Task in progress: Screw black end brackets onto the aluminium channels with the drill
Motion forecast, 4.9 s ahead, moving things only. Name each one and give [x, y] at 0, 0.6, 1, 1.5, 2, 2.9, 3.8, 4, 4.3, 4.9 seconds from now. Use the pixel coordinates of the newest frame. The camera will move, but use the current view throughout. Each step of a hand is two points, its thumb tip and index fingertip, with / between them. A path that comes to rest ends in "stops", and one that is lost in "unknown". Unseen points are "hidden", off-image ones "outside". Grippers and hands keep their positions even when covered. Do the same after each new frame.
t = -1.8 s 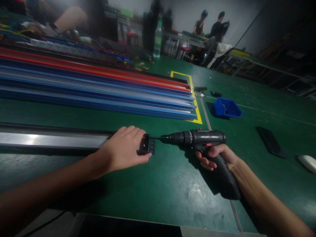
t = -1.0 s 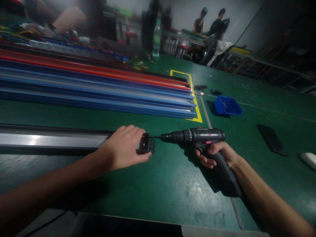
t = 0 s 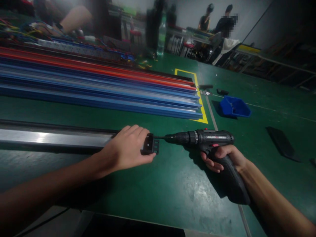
black cordless drill: [210, 141] [211, 141] [210, 141] [210, 142] [210, 142] [210, 142] [210, 142] [210, 141] [210, 142] [216, 145]
black and silver aluminium channel with end bracket: [72, 139] [66, 139] [69, 138] [73, 139] [72, 139] [79, 139] [74, 139] [72, 140] [71, 141] [48, 150]

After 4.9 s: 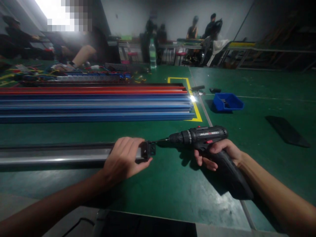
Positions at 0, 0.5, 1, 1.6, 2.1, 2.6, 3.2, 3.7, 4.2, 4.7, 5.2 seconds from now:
black and silver aluminium channel with end bracket: [67, 155] [68, 157] [71, 156] [66, 156] [57, 154] [61, 152] [67, 151] [70, 151] stops
right hand: [212, 150]/[197, 156] [212, 150]/[204, 157] [212, 150]/[205, 157] [211, 149]/[203, 156] [209, 150]/[199, 155] [216, 155]/[202, 160] stops

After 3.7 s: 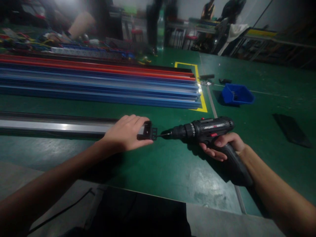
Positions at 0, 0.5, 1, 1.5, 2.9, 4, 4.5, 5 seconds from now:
black cordless drill: [209, 131] [209, 131] [210, 132] [210, 132] [211, 133] [229, 145] [241, 150] [228, 139]
right hand: [218, 144]/[204, 149] [219, 144]/[205, 148] [218, 144]/[205, 148] [219, 144]/[205, 148] [217, 147]/[207, 151] [230, 164]/[212, 159] [232, 157]/[232, 154] [234, 141]/[230, 139]

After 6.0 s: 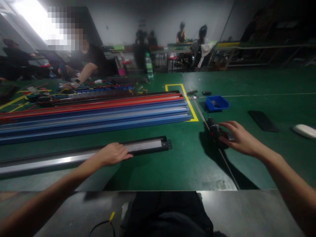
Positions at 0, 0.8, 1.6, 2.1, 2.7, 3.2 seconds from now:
black and silver aluminium channel with end bracket: [77, 157] [94, 153] [85, 159] [83, 155] [83, 155] [117, 148]
left hand: [132, 155]/[124, 154] [163, 148]/[154, 146] [145, 149]/[141, 147] [89, 147]/[88, 145] [91, 147]/[89, 144] [95, 129]/[93, 124]
right hand: [220, 137]/[217, 125] [172, 142]/[174, 131] [174, 144]/[178, 133] [174, 143]/[178, 133] [177, 144]/[180, 134] [174, 135]/[176, 121]

